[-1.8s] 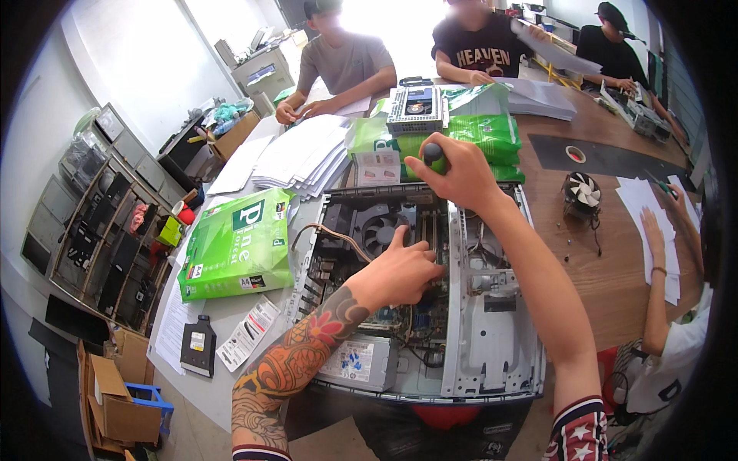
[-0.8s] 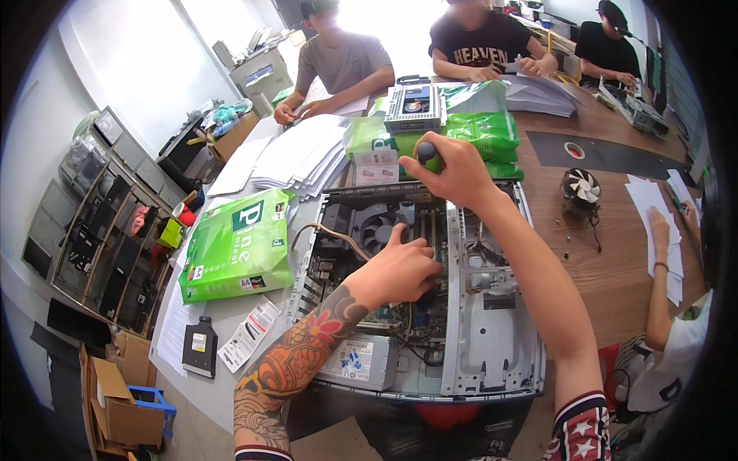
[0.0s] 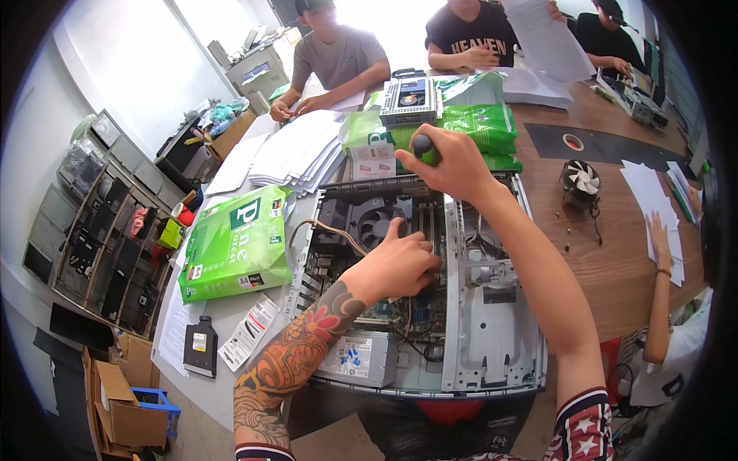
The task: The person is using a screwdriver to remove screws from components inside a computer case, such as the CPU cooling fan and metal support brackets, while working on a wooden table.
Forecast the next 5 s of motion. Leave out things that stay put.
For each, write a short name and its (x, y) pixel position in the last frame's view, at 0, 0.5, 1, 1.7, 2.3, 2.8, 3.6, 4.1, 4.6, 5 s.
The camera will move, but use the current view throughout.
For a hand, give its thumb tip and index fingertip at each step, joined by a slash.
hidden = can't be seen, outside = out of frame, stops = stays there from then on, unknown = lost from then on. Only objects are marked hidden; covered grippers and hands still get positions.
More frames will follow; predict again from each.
right hand: (399, 158)/(419, 147) (399, 157)/(419, 146) (397, 151)/(425, 151) (396, 166)/(421, 153) (410, 144)/(435, 145) (402, 149)/(432, 148) (398, 154)/(428, 149) (397, 155)/(426, 152) (396, 157)/(423, 149) (406, 145)/(431, 150)

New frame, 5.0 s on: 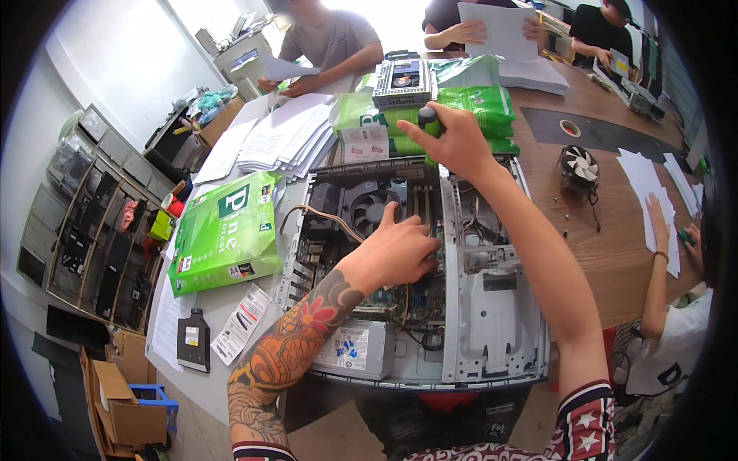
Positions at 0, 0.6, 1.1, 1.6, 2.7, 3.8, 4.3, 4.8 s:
green and black screwdriver: (430, 123) (426, 126) (425, 132) (420, 138) (414, 138) stops
left hand: (428, 263)/(426, 251) (428, 264)/(424, 251) (429, 262)/(423, 251) (423, 265)/(422, 253) (407, 263)/(420, 251) stops
right hand: (400, 126)/(426, 131) (394, 133)/(423, 131) (396, 138)/(421, 129) (393, 146)/(419, 138) (394, 146)/(414, 135) (389, 153)/(413, 140) stops

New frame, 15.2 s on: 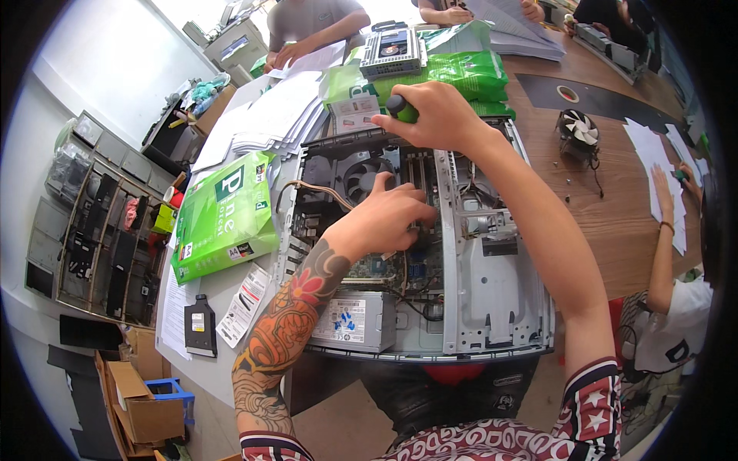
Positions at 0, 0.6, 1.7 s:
left hand: (408, 235)/(423, 224) (423, 233)/(420, 222) (421, 237)/(423, 220)

